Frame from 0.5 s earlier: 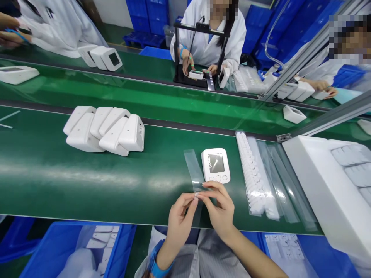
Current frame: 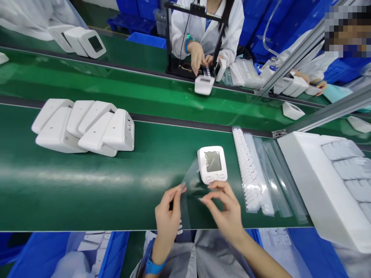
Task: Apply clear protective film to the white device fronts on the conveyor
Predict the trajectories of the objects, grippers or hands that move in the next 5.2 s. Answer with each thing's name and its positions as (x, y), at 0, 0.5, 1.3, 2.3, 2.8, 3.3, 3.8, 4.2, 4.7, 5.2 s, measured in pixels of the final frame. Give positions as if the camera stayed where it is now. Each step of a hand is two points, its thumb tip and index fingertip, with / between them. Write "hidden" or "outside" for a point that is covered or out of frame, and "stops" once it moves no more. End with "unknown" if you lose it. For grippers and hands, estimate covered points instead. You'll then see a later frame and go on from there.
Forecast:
small clear protective film piece: (198, 198) (210, 178) (209, 178) (212, 175) (212, 177) (212, 176) (209, 176) (209, 176) (209, 176) (212, 176)
right hand: (205, 193)/(205, 196) (211, 177)/(212, 180) (209, 175)/(210, 180) (215, 173)/(214, 176) (213, 178)/(209, 179) (215, 176)/(214, 181) (211, 175)/(211, 180) (209, 176)/(211, 180) (210, 177)/(211, 183) (213, 176)/(215, 175)

